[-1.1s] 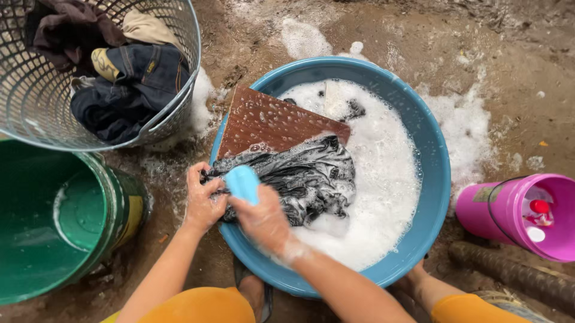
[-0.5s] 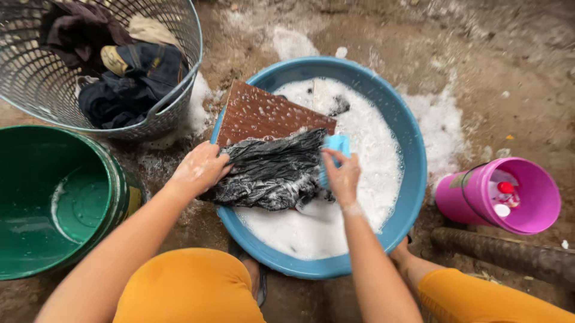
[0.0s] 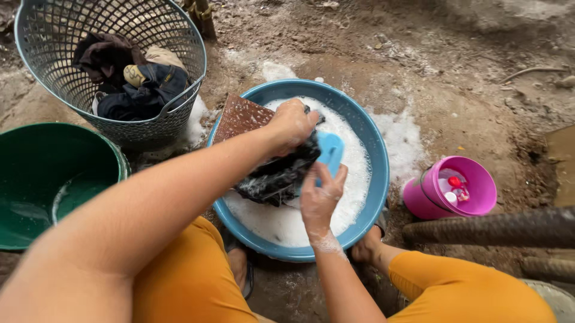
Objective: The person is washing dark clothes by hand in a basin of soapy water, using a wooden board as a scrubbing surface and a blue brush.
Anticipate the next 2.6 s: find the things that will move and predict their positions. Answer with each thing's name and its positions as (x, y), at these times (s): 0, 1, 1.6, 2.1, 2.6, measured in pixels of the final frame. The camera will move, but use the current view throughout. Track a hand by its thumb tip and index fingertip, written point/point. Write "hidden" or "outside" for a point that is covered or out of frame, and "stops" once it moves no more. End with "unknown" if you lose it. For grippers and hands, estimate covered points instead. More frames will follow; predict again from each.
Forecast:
blue scrub brush: (329, 156) (361, 182) (429, 181) (484, 138) (332, 155)
wet black garment: (283, 169) (315, 184) (291, 191) (309, 178) (285, 168)
left hand: (319, 120)/(304, 120) (300, 129)/(303, 127) (208, 140)/(215, 144) (217, 99)/(232, 111) (244, 188)/(239, 169)
right hand: (308, 163)/(310, 159) (324, 193)/(338, 183) (394, 182)/(402, 180) (442, 156)/(446, 155) (306, 164)/(321, 166)

